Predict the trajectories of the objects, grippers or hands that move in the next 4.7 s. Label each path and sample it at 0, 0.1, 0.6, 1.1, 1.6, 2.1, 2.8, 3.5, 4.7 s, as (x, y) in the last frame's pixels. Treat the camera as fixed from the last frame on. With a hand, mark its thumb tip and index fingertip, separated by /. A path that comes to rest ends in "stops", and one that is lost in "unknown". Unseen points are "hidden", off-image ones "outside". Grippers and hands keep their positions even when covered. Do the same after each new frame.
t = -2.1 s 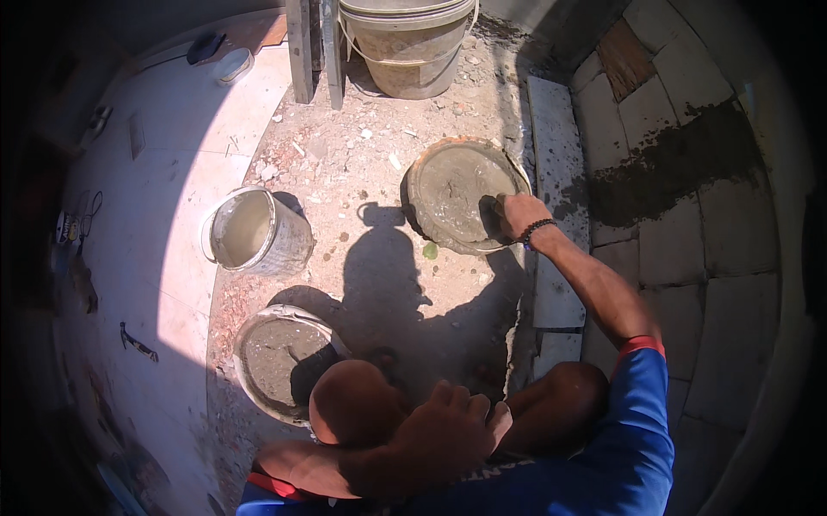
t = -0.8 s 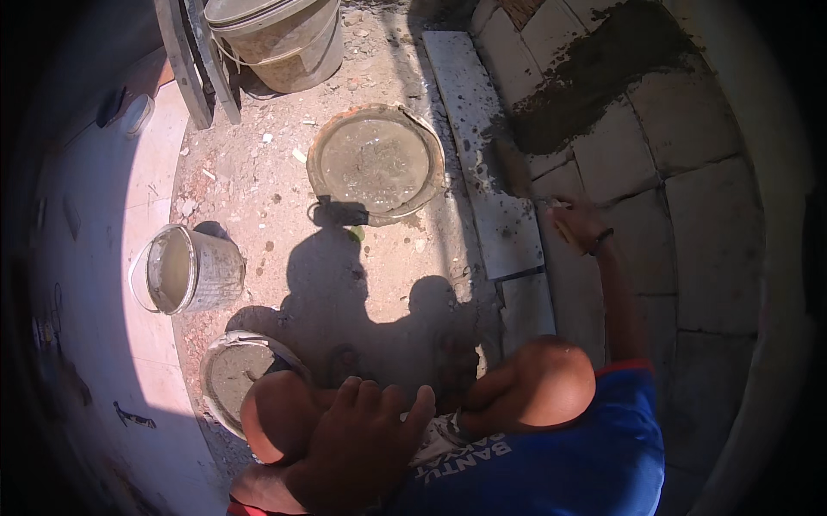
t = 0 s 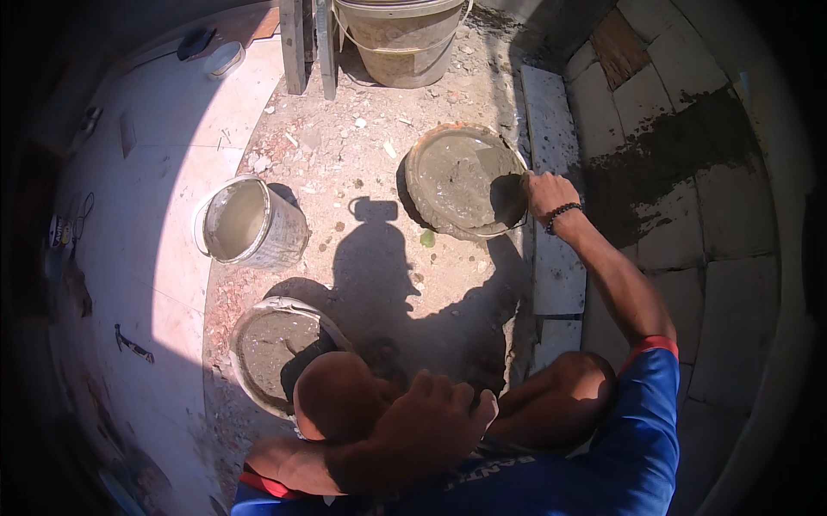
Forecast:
mortar trowel with wooden handle: (509, 184) (493, 194) (481, 188) (523, 172) (748, 236) (529, 165) (479, 187) (514, 177) (521, 154)
left hand: (471, 426)/(482, 396) (468, 428)/(479, 397) (459, 426)/(472, 393) (477, 435)/(493, 395) (471, 431)/(487, 394) (474, 421)/(490, 388) (484, 424)/(492, 392) (494, 435)/(503, 394) (477, 428)/(492, 393)
right hand: (530, 193)/(532, 188) (513, 201)/(514, 195) (513, 223)/(519, 210) (575, 243)/(584, 205) (722, 267)/(728, 255) (562, 197)/(563, 185) (516, 220)/(520, 206) (556, 239)/(567, 217) (555, 181)/(553, 173)

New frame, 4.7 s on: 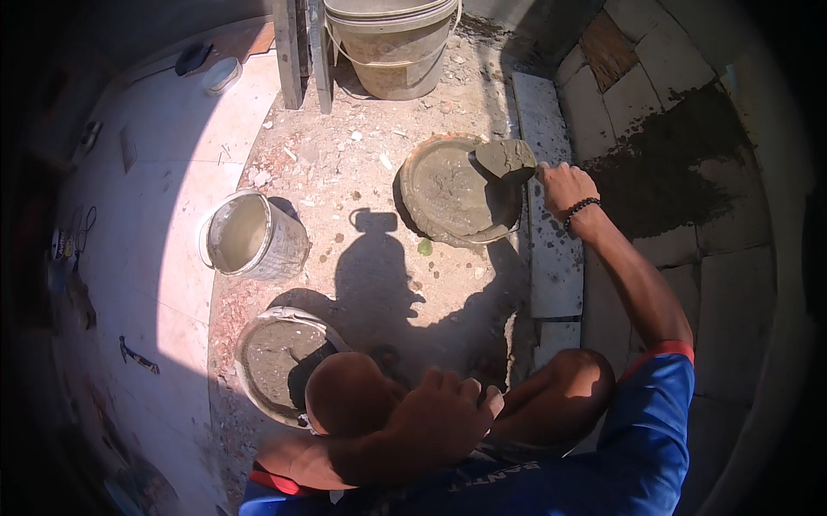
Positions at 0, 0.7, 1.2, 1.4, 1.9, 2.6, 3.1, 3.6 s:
mortar trowel with wooden handle: (516, 161) (484, 201) (560, 158) (633, 166) (669, 212) (487, 204) (503, 196) (662, 150)
left hand: (478, 426)/(491, 392) (471, 425)/(479, 391) (486, 427)/(497, 388) (487, 420)/(497, 385) (493, 425)/(503, 390) (473, 424)/(485, 389) (481, 424)/(492, 391) (491, 423)/(509, 390)
right hand: (550, 186)/(548, 179) (519, 236)/(522, 220) (606, 236)/(619, 200) (678, 255)/(668, 208) (677, 267)/(683, 252) (501, 211)/(502, 202) (534, 237)/(543, 226) (700, 248)/(709, 199)

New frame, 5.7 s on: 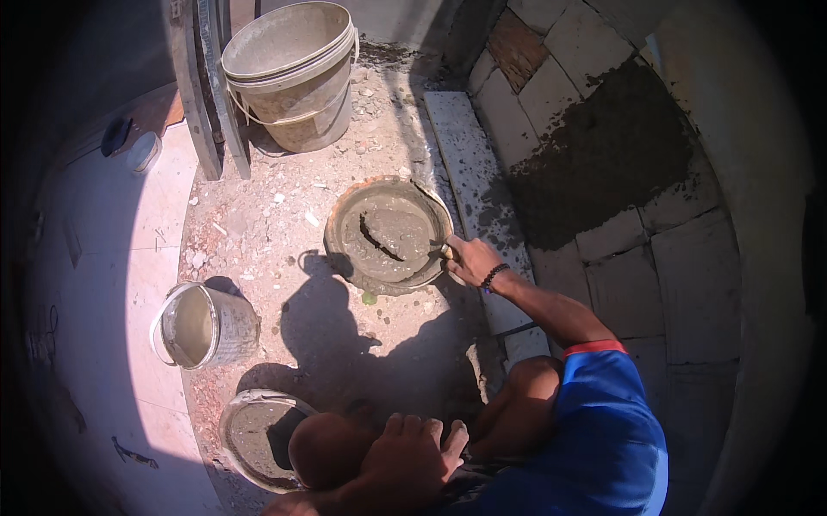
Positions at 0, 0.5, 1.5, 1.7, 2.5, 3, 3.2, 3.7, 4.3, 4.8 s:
mortar trowel with wooden handle: (411, 236) (453, 195) (454, 219) (430, 223) (419, 244) (409, 236) (411, 235) (412, 236) (443, 271) (639, 245)
left hand: (461, 463)/(462, 429) (466, 461)/(465, 426) (466, 452)/(472, 423) (466, 457)/(472, 427) (463, 460)/(462, 436) (452, 466)/(456, 433) (455, 469)/(460, 436) (469, 476)/(471, 437) (462, 480)/(468, 444) (454, 481)/(462, 447)
right hand: (451, 262)/(454, 247) (513, 250)/(519, 217) (498, 235)/(492, 222) (458, 234)/(459, 231) (462, 269)/(461, 254) (446, 266)/(452, 250) (450, 266)/(455, 251) (455, 270)/(462, 252) (508, 316)/(510, 282) (623, 280)/(631, 272)

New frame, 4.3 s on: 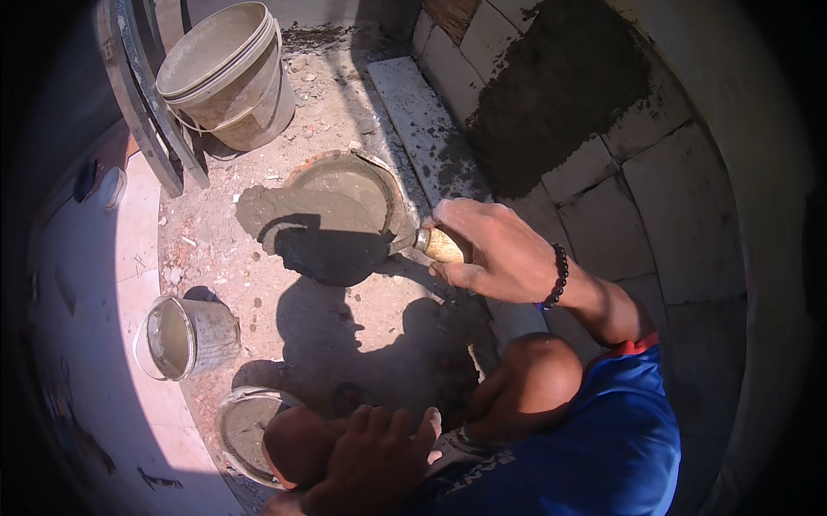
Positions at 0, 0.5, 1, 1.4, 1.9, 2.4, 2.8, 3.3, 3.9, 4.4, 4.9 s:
mortar trowel with wooden handle: (362, 232) (610, 174) (398, 199) (377, 216) (358, 214) (351, 209) (443, 228) (530, 185) (345, 185) (353, 185) (370, 192)
left hand: (433, 458)/(432, 417) (424, 459)/(426, 421) (422, 443)/(423, 410) (416, 459)/(421, 427) (426, 450)/(423, 417) (438, 457)/(431, 416) (444, 459)/(446, 418) (468, 447)/(474, 406) (174, 379)/(157, 393) (168, 359)/(184, 359) (188, 373)/(190, 367)
right hand: (446, 269)/(440, 231) (599, 215)/(608, 206) (456, 209)/(450, 195) (394, 222)/(388, 211) (405, 230)/(400, 212) (415, 237)/(415, 214) (524, 277)/(513, 250) (573, 219)/(571, 207) (374, 188)/(376, 185) (368, 199)/(374, 201) (388, 208)/(392, 206)

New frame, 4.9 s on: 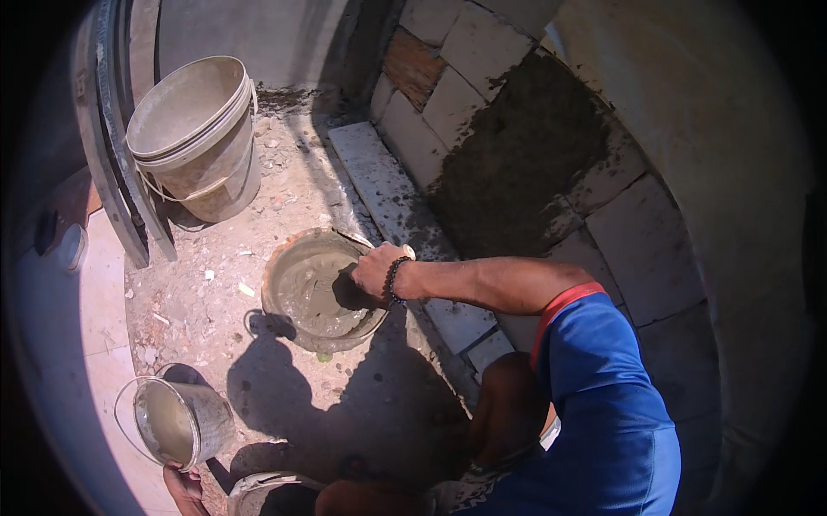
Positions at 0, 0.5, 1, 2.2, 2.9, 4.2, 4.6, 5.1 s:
mortar trowel with wooden handle: (349, 271) (336, 277) (333, 268) (432, 283) (423, 282) (332, 285) (335, 244) (332, 278)
small white water bucket: (181, 421) (183, 407) (231, 393) (258, 341) (264, 340) (177, 378) (178, 386) (181, 387)
left hand: (174, 462)/(175, 456) (177, 451)/(175, 440) (202, 445)/(190, 425) (193, 364)/(186, 328) (201, 353)/(195, 327) (170, 411)/(169, 404) (180, 425)/(181, 419) (151, 434)/(142, 440)
right hand: (368, 285)/(371, 283) (363, 289)/(368, 289) (356, 278)/(360, 279) (479, 308)/(471, 294) (467, 299)/(462, 289) (362, 286)/(363, 285) (370, 243)/(372, 243) (355, 290)/(357, 288)

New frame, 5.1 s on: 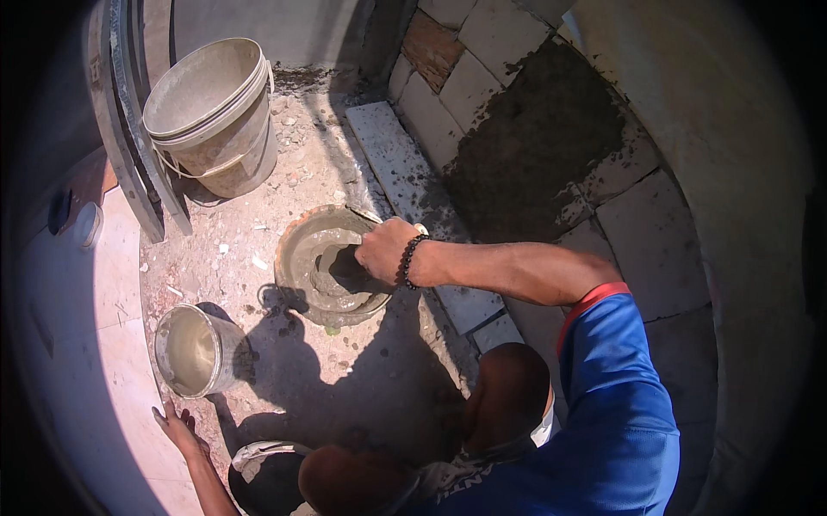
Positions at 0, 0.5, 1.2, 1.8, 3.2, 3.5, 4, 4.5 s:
mortar trowel with wooden handle: (351, 253) (334, 219) (368, 262) (352, 237) (360, 239) (388, 237) (355, 232) (353, 236)
left hand: (165, 398)/(156, 405) (183, 458)/(160, 443) (376, 465)/(333, 435) (448, 422)/(438, 395) (448, 390)/(445, 365) (455, 383)/(452, 361) (448, 385)/(443, 358) (447, 385)/(440, 357)
right hand: (373, 265)/(376, 264) (362, 227)/(370, 228) (386, 248)/(386, 246) (360, 228)/(364, 225) (372, 228)/(374, 223) (400, 213)/(403, 210) (373, 220)/(374, 216) (369, 228)/(372, 223)

